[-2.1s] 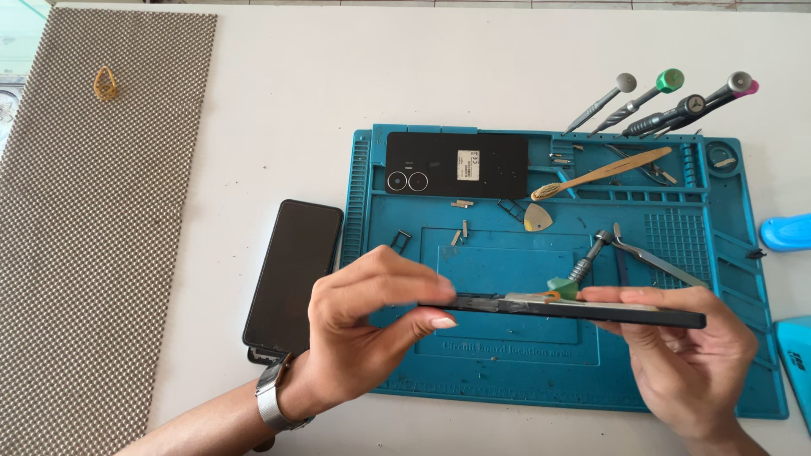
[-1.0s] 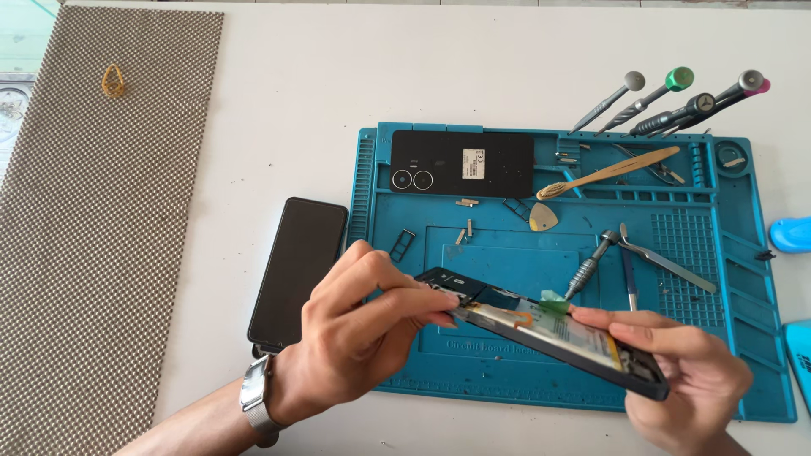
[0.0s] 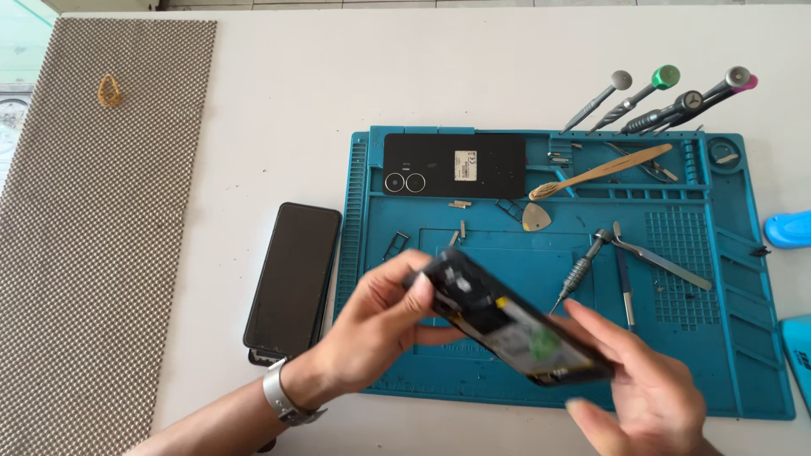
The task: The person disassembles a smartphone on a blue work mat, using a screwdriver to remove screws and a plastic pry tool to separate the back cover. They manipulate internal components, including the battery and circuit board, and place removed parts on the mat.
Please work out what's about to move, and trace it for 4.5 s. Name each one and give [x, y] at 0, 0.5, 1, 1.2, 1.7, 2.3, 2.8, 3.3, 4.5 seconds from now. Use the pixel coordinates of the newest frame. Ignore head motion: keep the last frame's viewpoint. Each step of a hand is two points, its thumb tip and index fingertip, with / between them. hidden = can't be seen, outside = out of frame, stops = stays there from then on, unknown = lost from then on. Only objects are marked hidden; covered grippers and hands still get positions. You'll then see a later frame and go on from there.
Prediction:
opened smartphone with exposed battery: [509, 323] [506, 359] [508, 361] [510, 352] [500, 361] [465, 279] [455, 221] [485, 274] [502, 285]
grey metal precision screwdriver: [580, 267] [580, 267] [580, 267] [580, 267] [580, 267] [585, 261] [591, 334] [575, 346] [587, 342]
left hand: [430, 281]/[451, 287] [457, 357]/[470, 336] [464, 365]/[469, 355] [473, 340]/[490, 324] [457, 300]/[476, 310] [381, 226]/[420, 242] [343, 214]/[385, 208] [403, 240]/[440, 247] [504, 384]/[504, 350]
right hand: [575, 383]/[583, 303] [553, 387]/[553, 363] [534, 393]/[536, 362] [543, 351]/[543, 334] [548, 347]/[535, 330] [582, 285]/[599, 272] [573, 342]/[559, 327] [547, 354]/[542, 343] [575, 354]/[560, 330]

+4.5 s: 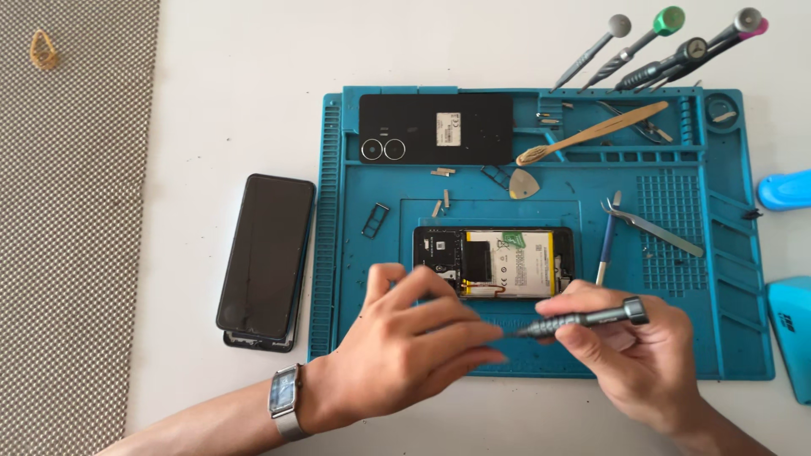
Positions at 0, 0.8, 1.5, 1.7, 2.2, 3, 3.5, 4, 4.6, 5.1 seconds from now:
grey metal precision screwdriver: [580, 320] [565, 329] [556, 321] [567, 318] [568, 324] [581, 305] [580, 306] [582, 306] [630, 228] [502, 191]
left hand: [493, 368]/[494, 332] [424, 337]/[430, 337] [464, 359]/[458, 343] [472, 358]/[465, 346] [479, 353]/[463, 354] [488, 352]/[477, 341] [484, 352]/[477, 341] [486, 354]/[478, 342] [482, 350]/[456, 272] [474, 338]/[451, 265]
right hand: [567, 333]/[551, 308] [542, 342]/[546, 303] [546, 335]/[569, 288] [558, 330]/[584, 285] [555, 333]/[598, 282] [576, 310]/[640, 267] [574, 311]/[638, 268] [576, 312]/[642, 269] [614, 237]/[709, 177] [503, 202]/[541, 159]

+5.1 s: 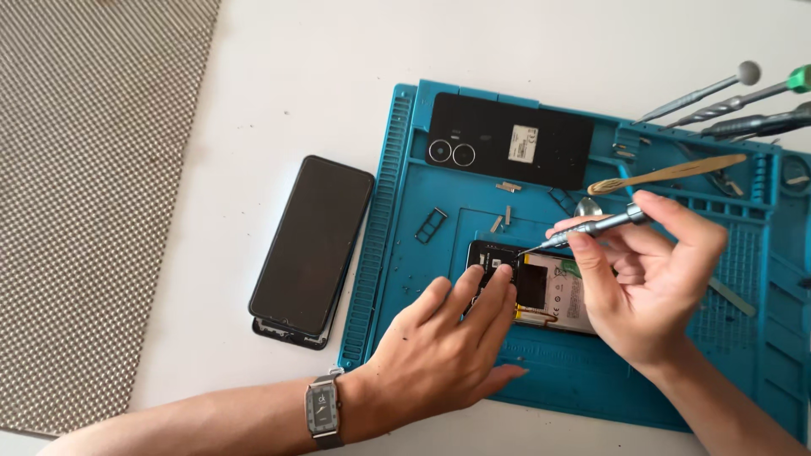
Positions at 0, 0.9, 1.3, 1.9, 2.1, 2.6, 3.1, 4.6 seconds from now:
grey metal precision screwdriver: [585, 231] [577, 250] [555, 264] [546, 256] [554, 256] [558, 259] [563, 254] [522, 327]
left hand: [517, 375]/[504, 293] [517, 366]/[508, 297] [517, 367]/[508, 296] [515, 368]/[506, 296] [514, 371]/[506, 296] [515, 367]/[508, 296] [511, 347]/[477, 244] [470, 281]/[475, 240]
right hand: [579, 240]/[641, 206] [558, 264]/[606, 235] [528, 277]/[571, 259] [538, 283]/[568, 251] [539, 281]/[573, 247] [530, 283]/[574, 260] [537, 282]/[585, 253] [525, 358]/[530, 311]

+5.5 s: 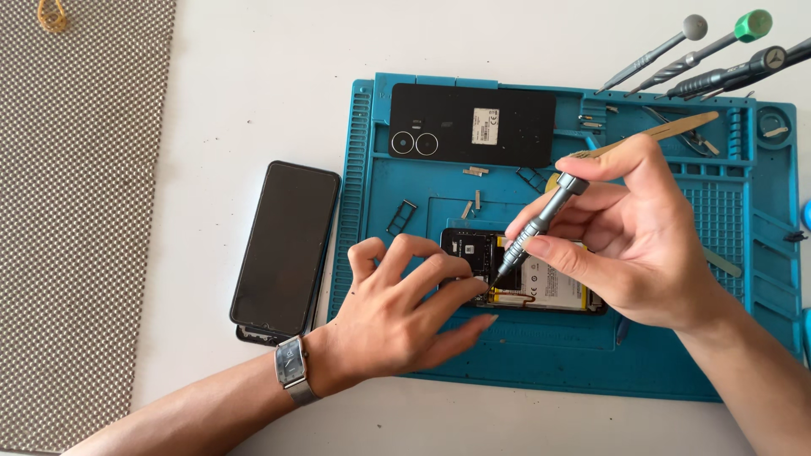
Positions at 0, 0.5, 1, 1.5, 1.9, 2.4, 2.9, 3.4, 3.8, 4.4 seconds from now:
grey metal precision screwdriver: [535, 229] [538, 229] [538, 233] [551, 196] [534, 193] [529, 194] [500, 222] [491, 227] [495, 213] [513, 211]
left hand: [487, 327]/[479, 285] [483, 318]/[476, 296] [479, 315]/[476, 294] [487, 325]/[469, 279] [488, 322]/[469, 274] [488, 324]/[469, 275] [489, 321]/[467, 274] [489, 319]/[469, 272] [400, 241]/[415, 215] [367, 272]/[354, 288]
right hand: [542, 244]/[567, 176] [542, 244]/[573, 178] [542, 250]/[575, 184] [552, 213]/[602, 157] [531, 205]/[573, 161] [528, 208]/[566, 166] [498, 241]/[524, 214] [482, 247]/[503, 227] [491, 236]/[516, 206] [482, 235]/[515, 206]

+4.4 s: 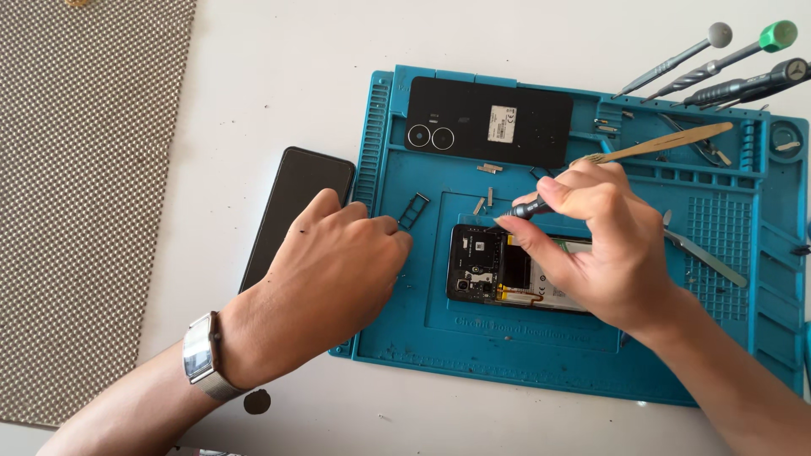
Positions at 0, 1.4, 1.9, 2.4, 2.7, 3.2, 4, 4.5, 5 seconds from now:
grey metal precision screwdriver: [532, 208] [543, 208] [543, 204] [534, 199] [533, 202] [532, 201] [518, 202] [511, 205] [510, 205]
left hand: [377, 264]/[364, 279] [435, 239]/[444, 245] [441, 230]/[440, 238] [459, 243]/[454, 243] [461, 247]/[448, 247] [461, 247]/[449, 247] [463, 278]/[444, 239] stops
right hand: [498, 231]/[536, 203] [538, 217]/[603, 178] [541, 211]/[602, 173] [534, 207]/[585, 166] [533, 209]/[586, 168] [529, 212]/[578, 169] [512, 217]/[555, 179] [508, 217]/[548, 182] [508, 219]/[549, 184]

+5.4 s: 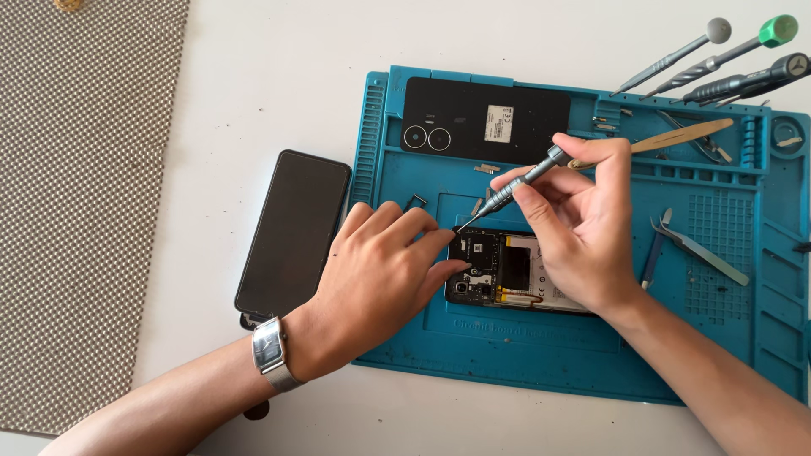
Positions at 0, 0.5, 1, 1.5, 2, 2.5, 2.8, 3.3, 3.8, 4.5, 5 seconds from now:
grey metal precision screwdriver: [513, 189] [512, 184] [509, 187] [509, 187] [482, 218] [481, 225] [474, 220] [475, 218] [482, 202] [472, 206] [428, 229]
left hand: [458, 275]/[444, 243] [458, 266]/[444, 241] [456, 267]/[441, 244] [456, 268]/[441, 243] [457, 268]/[443, 241] [460, 268]/[446, 243] [459, 296]/[445, 241] [432, 297]/[437, 234] [401, 244]/[398, 206] [391, 232]/[390, 211] [384, 218]/[377, 211]
right hand: [522, 188]/[557, 150] [528, 183]/[552, 137] [523, 187]/[547, 142] [523, 188]/[547, 144] [480, 234]/[498, 202] [469, 247]/[493, 220] [466, 246]/[495, 219] [457, 241]/[484, 217] [464, 233]/[485, 195] [458, 228]/[485, 196] [432, 241]/[449, 212]

